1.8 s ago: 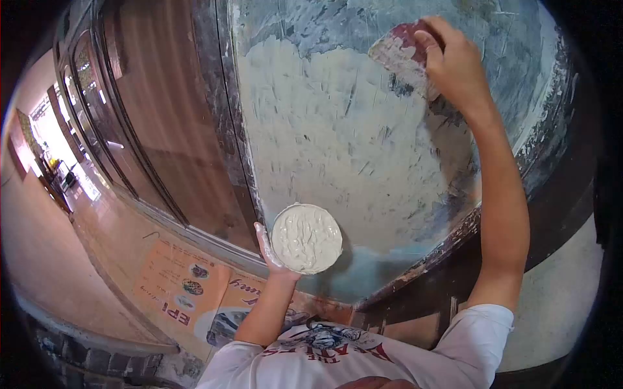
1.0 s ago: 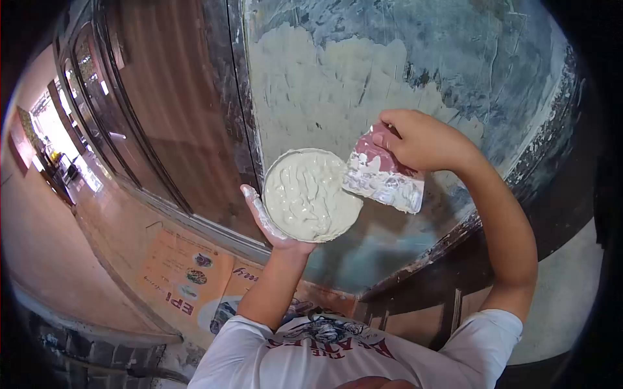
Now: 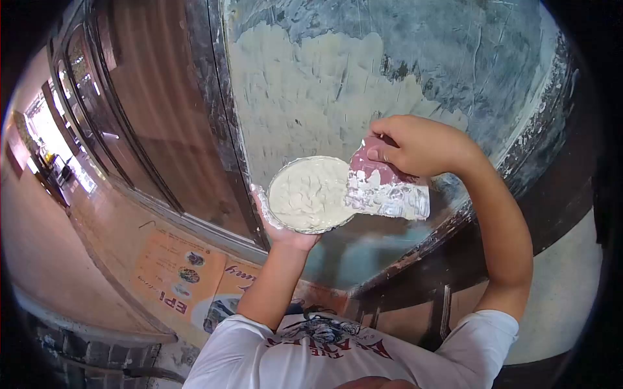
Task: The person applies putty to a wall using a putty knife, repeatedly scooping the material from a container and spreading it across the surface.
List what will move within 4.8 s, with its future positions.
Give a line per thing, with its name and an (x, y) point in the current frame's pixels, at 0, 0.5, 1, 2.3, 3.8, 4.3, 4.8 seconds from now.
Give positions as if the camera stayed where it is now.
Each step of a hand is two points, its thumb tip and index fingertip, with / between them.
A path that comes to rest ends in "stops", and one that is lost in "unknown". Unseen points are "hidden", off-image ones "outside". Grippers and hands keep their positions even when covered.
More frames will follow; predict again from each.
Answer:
round tub of white putty: (311, 194) (316, 187) (294, 161) hidden (238, 191) (241, 193) (240, 197)
red putty scraper: (386, 183) (387, 165) (391, 47) (425, 41) (423, 67) (417, 53) (423, 36)
left hand: (254, 187)/(302, 160) (255, 177)/(303, 151) (232, 154)/(279, 127) unknown
right hand: (371, 152)/(379, 145) (376, 137)/(382, 129) (401, 22)/(402, 14) (439, 17)/(436, 8) (433, 44)/(438, 33) (432, 34)/(435, 22) (444, 14)/(447, 8)

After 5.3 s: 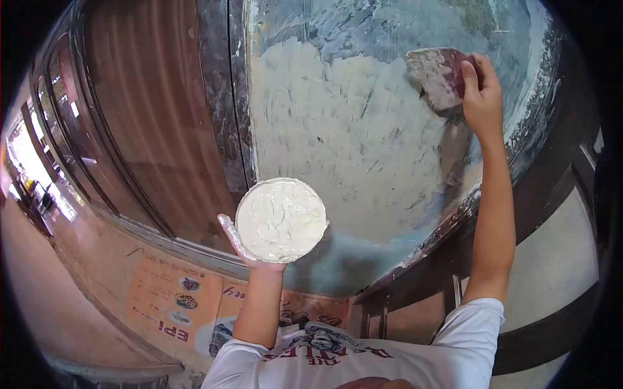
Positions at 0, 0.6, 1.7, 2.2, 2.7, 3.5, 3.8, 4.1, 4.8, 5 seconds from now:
round tub of white putty: (281, 221) (300, 240) (359, 273) (365, 281) (373, 279) (369, 249) (355, 237) (343, 237) (323, 243) (324, 242)
red putty scraper: (441, 77) (361, 238) (430, 253) (416, 281) (427, 279) (443, 228) (478, 135) (458, 92) (458, 84) (452, 92)
left hand: (219, 219)/(258, 188) (246, 229)/(286, 208) (307, 261)/(349, 241) (312, 283)/(351, 254) (323, 286)/(357, 253) (321, 250)/(353, 223) (304, 237)/(337, 209) (291, 238)/(325, 210) (272, 247)/(302, 217) (273, 245)/(302, 217)
right hand: (466, 62)/(465, 58) (370, 221)/(368, 215) (446, 242)/(439, 234) (429, 262)/(422, 262) (436, 262)/(431, 263) (452, 217)/(443, 208) (496, 131)/(494, 120) (472, 81)/(472, 65) (471, 73)/(468, 59) (465, 81)/(461, 64)

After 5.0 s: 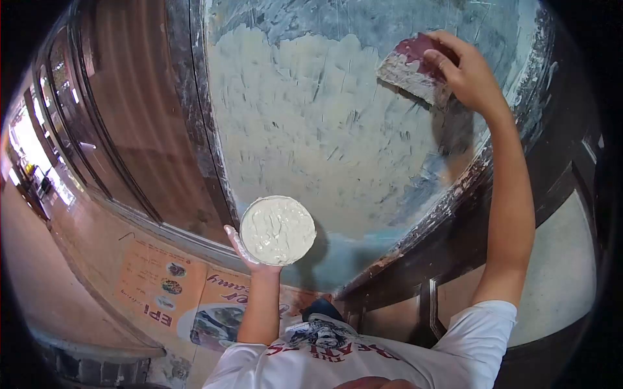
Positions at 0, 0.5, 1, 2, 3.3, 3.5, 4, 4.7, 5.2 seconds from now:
round tub of white putty: (277, 230) (279, 232) (286, 225) (289, 212) (280, 218) (275, 219) (277, 218) (278, 219) (274, 223)
red putty scraper: (416, 68) (411, 63) (360, 162) (361, 174) (429, 56) (429, 61) (433, 57) (427, 64) (428, 59)
left hand: (225, 229)/(257, 203) (226, 231)/(260, 205) (226, 221)/(266, 193) (225, 212)/(270, 178) (223, 208)/(263, 183) (219, 210)/(257, 185) (220, 209)/(260, 183) (221, 209)/(262, 184) (220, 214)/(256, 189)
right hand: (429, 53)/(427, 36) (424, 45)/(424, 29) (361, 133)/(361, 127) (362, 149)/(364, 150) (446, 39)/(444, 25) (445, 41)/(439, 33) (449, 38)/(442, 34) (444, 44)/(439, 37) (450, 37)/(441, 33)

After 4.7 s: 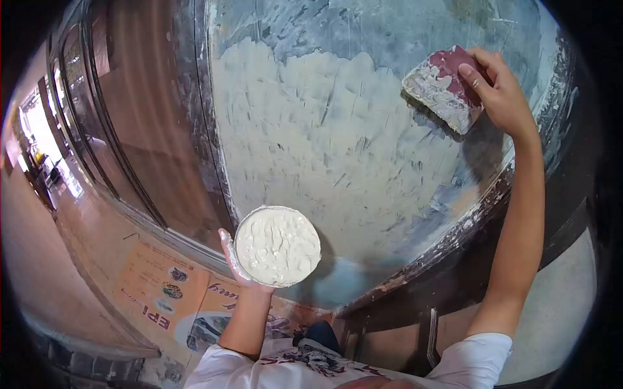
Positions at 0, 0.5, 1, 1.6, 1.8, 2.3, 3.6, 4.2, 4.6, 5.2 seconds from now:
round tub of white putty: (277, 246) (273, 250) (268, 252) (269, 253) (267, 255) (264, 254) (264, 256) (263, 260) (264, 260) hidden
red putty scraper: (445, 88) (447, 83) (455, 79) (447, 79) (443, 88) (442, 88) (457, 81) (459, 71) (452, 74) (452, 56)
left hand: (220, 232)/(263, 209) (218, 237)/(257, 214) (211, 243)/(251, 218) (214, 245)/(250, 219) (211, 247)/(247, 222) (208, 249)/(243, 222) stops
right hand: (464, 67)/(459, 58) (472, 59)/(462, 54) (476, 61)/(466, 53) (468, 56)/(460, 49) (461, 68)/(458, 55) (462, 65)/(454, 55) (478, 65)/(474, 58) (485, 57)/(476, 52) (474, 57)/(473, 50) (476, 44)/(471, 40)

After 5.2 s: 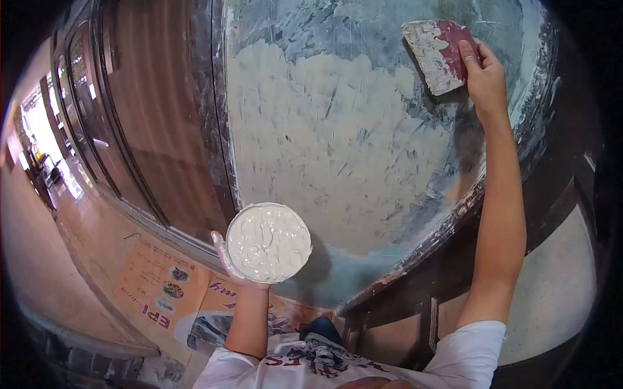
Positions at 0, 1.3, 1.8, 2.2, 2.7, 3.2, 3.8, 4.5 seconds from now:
round tub of white putty: hidden (295, 217) (294, 215) (287, 214) (276, 219) (273, 222) (283, 223) (285, 224)
red putty scraper: (439, 55) (376, 200) (458, 97) (450, 98) (441, 109) (443, 96) (413, 111) (361, 227)
right hand: (459, 44)/(456, 41) (374, 172)/(383, 180) (472, 81)/(467, 78) (463, 82)/(460, 79) (457, 88)/(457, 84) (459, 78)/(460, 71) (432, 81)/(425, 86) (360, 203)/(370, 211)

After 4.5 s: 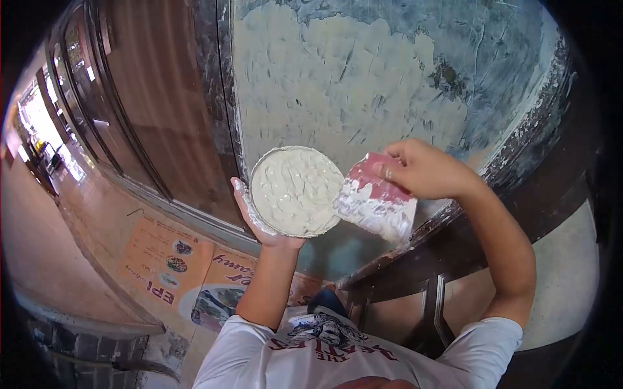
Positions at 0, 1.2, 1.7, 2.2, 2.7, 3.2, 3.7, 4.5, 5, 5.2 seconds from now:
round tub of white putty: (296, 192) hidden hidden (294, 190) (296, 189) (291, 189) (284, 191) (285, 195) (285, 195) (280, 195)
red putty scraper: (378, 196) (473, 66) (467, 74) (443, 97) (465, 83) (475, 68) (450, 88) (456, 95) (452, 81) (464, 71)
right hand: (378, 170)/(386, 180) (494, 57)/(491, 59) (488, 69)/(487, 70) (463, 87)/(466, 84) (486, 76)/(486, 73) (498, 64)/(495, 65) (475, 80)/(475, 77) (477, 87)/(477, 85) (472, 70)/(476, 72) (493, 64)/(490, 63)

